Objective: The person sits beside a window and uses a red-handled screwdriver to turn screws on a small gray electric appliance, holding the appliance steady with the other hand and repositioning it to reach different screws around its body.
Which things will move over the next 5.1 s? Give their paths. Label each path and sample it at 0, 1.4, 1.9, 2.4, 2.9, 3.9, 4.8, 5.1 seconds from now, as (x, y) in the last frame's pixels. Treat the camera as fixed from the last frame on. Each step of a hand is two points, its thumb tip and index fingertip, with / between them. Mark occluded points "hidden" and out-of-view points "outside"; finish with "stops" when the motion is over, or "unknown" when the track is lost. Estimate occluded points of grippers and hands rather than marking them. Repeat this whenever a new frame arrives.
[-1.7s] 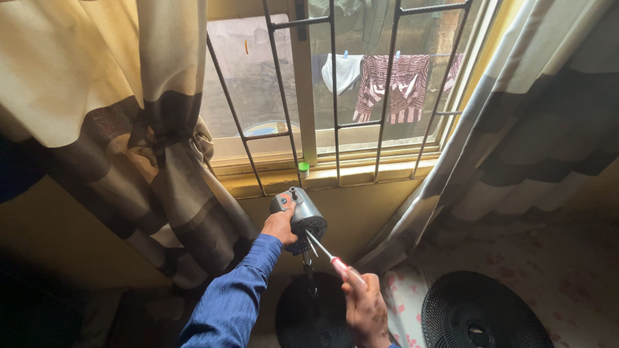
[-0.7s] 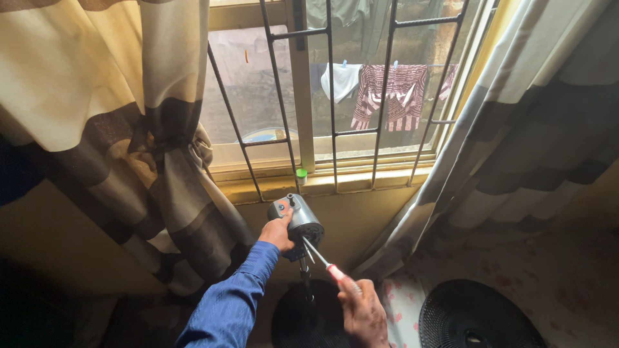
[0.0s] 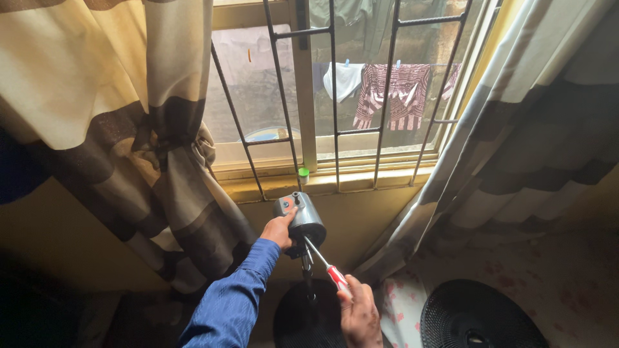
red-handled screwdriver: (333, 273) (330, 272) (330, 273) (341, 285) (362, 297) (342, 279) (357, 301) (356, 316)
left hand: (293, 242)/(298, 204) (297, 242)/(298, 204) (299, 241)/(300, 204) (297, 242)/(300, 204) (303, 240)/(296, 210) (300, 234)/(300, 235) (290, 273)/(297, 275) (297, 274)/(304, 279)
right hand: (341, 294)/(348, 275) (340, 300)/(351, 283) (336, 300)/(338, 284) (364, 299)/(358, 289) (387, 313)/(379, 303) (366, 295)/(359, 288) (379, 333)/(370, 312) (381, 347)/(374, 323)

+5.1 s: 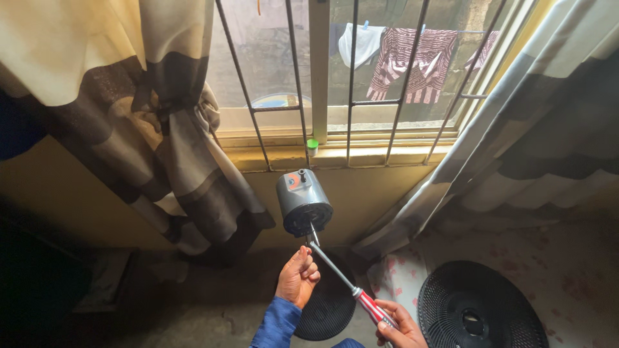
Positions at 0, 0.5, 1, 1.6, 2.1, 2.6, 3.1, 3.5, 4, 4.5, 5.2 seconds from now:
red-handled screwdriver: (356, 291) (357, 293) (360, 292) (350, 289) (345, 290) (366, 288) (375, 279) (375, 282) (359, 292) (352, 286) (335, 266)
gray fan motor housing: (304, 202) (304, 202) (304, 202) (304, 202) (304, 202) (304, 202) (304, 202) (304, 202) (320, 211) (314, 199) (308, 197)
small metal screw: (307, 248) (308, 244) (311, 244) (312, 236) (316, 229) (344, 227) (357, 220) (356, 225) (330, 241) (322, 236) (305, 218)
left hand: (300, 247)/(307, 252) (303, 242)/(310, 248) (307, 242)/(312, 246) (309, 233)/(314, 234) (315, 237)/(322, 230) (287, 267)/(299, 255) (338, 307)/(349, 290) (310, 233)/(301, 198) (309, 237)/(316, 195) (304, 214)/(304, 186) (298, 207)/(299, 186)
right hand: (378, 322)/(373, 299) (381, 325)/(376, 303) (384, 323)/(381, 301) (365, 323)/(366, 297) (360, 325)/(354, 298) (379, 320)/(371, 289) (391, 309)/(380, 280) (391, 311)/(382, 285) (376, 319)/(368, 291) (368, 313)/(361, 287) (350, 292)/(348, 276)

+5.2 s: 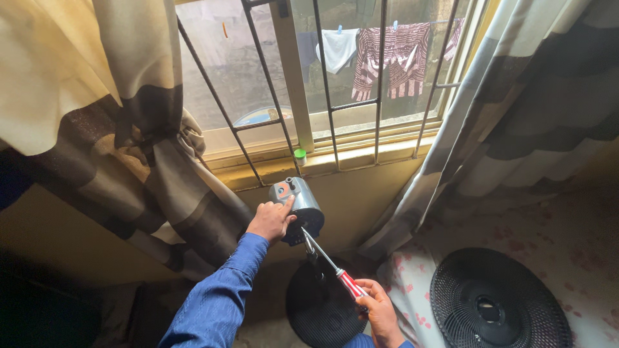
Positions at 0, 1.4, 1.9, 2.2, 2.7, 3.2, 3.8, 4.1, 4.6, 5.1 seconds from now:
red-handled screwdriver: (339, 273) (335, 261) (330, 258) (327, 251) (331, 245) (335, 254) (341, 254) (339, 254) (330, 254) (331, 255)
right hand: (357, 297)/(354, 281) (351, 286)/(349, 272) (346, 281)/(346, 271) (338, 280)/(336, 262) (345, 268)/(347, 252) (348, 279)/(355, 261) (359, 273)/(367, 258) (358, 276)/(358, 265) (343, 283)/(346, 265) (342, 281)/(340, 264)

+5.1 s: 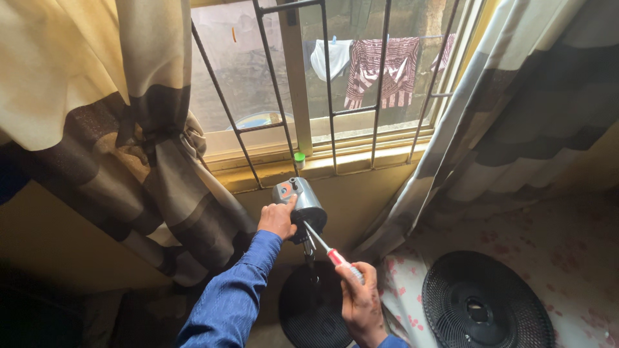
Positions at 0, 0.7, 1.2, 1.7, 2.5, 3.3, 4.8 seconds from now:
red-handled screwdriver: (333, 254) (328, 253) (332, 250) (332, 253) (341, 260) (360, 287) (371, 310)
small metal screw: hidden hidden hidden hidden hidden (322, 249) (316, 286)
left hand: (295, 227)/(294, 195) (297, 226)/(294, 192) (280, 218)/(274, 207) (305, 287)/(312, 282) (295, 264)/(306, 259) (300, 249)/(312, 245) (282, 271)/(314, 257)
right hand: (344, 280)/(342, 263) (337, 280)/(336, 261) (342, 272)/(351, 251) (351, 269)/(361, 256) (370, 281)/(363, 274) (394, 307)/(384, 299) (408, 326)/(402, 314)

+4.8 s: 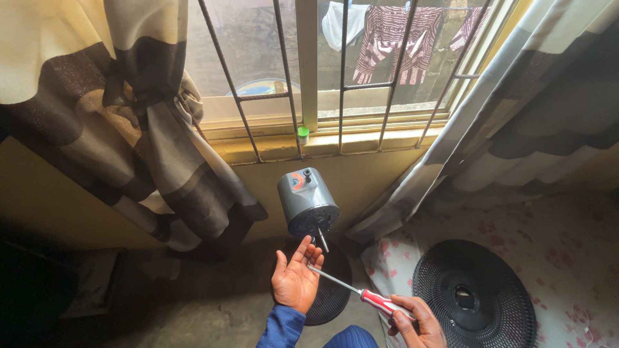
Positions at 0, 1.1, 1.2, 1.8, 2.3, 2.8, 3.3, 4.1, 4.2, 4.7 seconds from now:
small metal screw: (309, 266) (313, 264) (313, 264) (313, 260) (313, 260) (313, 252) (315, 254) stops
left hand: (277, 249)/(310, 238) (306, 261)/(318, 254) (306, 260)/(317, 254) (307, 259)/(311, 251) (306, 263)/(315, 252) (303, 251)/(320, 251) (305, 252)/(314, 252) stops
right hand: (398, 313)/(393, 301) (407, 312)/(400, 301) (408, 311)/(401, 300) (410, 311)/(403, 300) (414, 311)/(404, 300) (417, 305)/(404, 296) (416, 306)/(402, 297) (413, 306)/(400, 298) (413, 306)/(401, 300) (399, 317)/(397, 303)

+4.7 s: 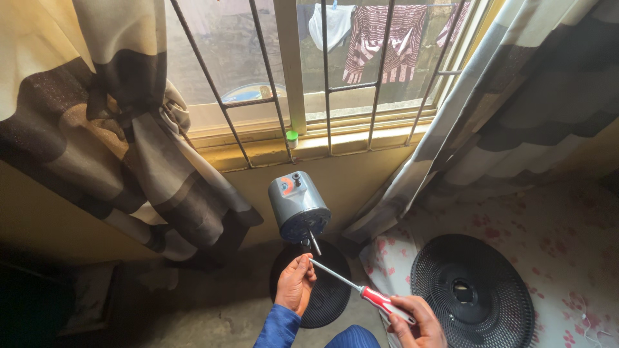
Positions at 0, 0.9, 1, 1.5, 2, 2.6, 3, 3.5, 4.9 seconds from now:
red-handled screwdriver: (362, 289) (347, 310) (346, 310) (345, 296) (338, 283) (332, 275) (330, 271) (330, 267) (320, 264)
gray fan motor housing: (298, 205) (298, 205) (298, 205) (298, 205) (300, 197) (290, 191) (293, 190) (294, 190) (289, 185)
small metal screw: (310, 259) (308, 267) (305, 266) (310, 250) (305, 239) hidden hidden hidden hidden
left hand: (303, 258)/(311, 257) (305, 268)/(309, 264) (303, 269)/(308, 264) (297, 239)/(283, 196) (291, 226)/(291, 183) (281, 213)/(284, 175) (285, 210)/(286, 175) (297, 204)/(287, 172) (283, 200)/(279, 165)
right hand: (395, 316)/(394, 301) (361, 336)/(354, 312) (360, 337)/(353, 313) (360, 324)/(354, 307) (352, 311)/(348, 294) (345, 301)/(342, 287) (342, 297)/(340, 282) (339, 292)/(338, 277) (331, 290)/(328, 275)

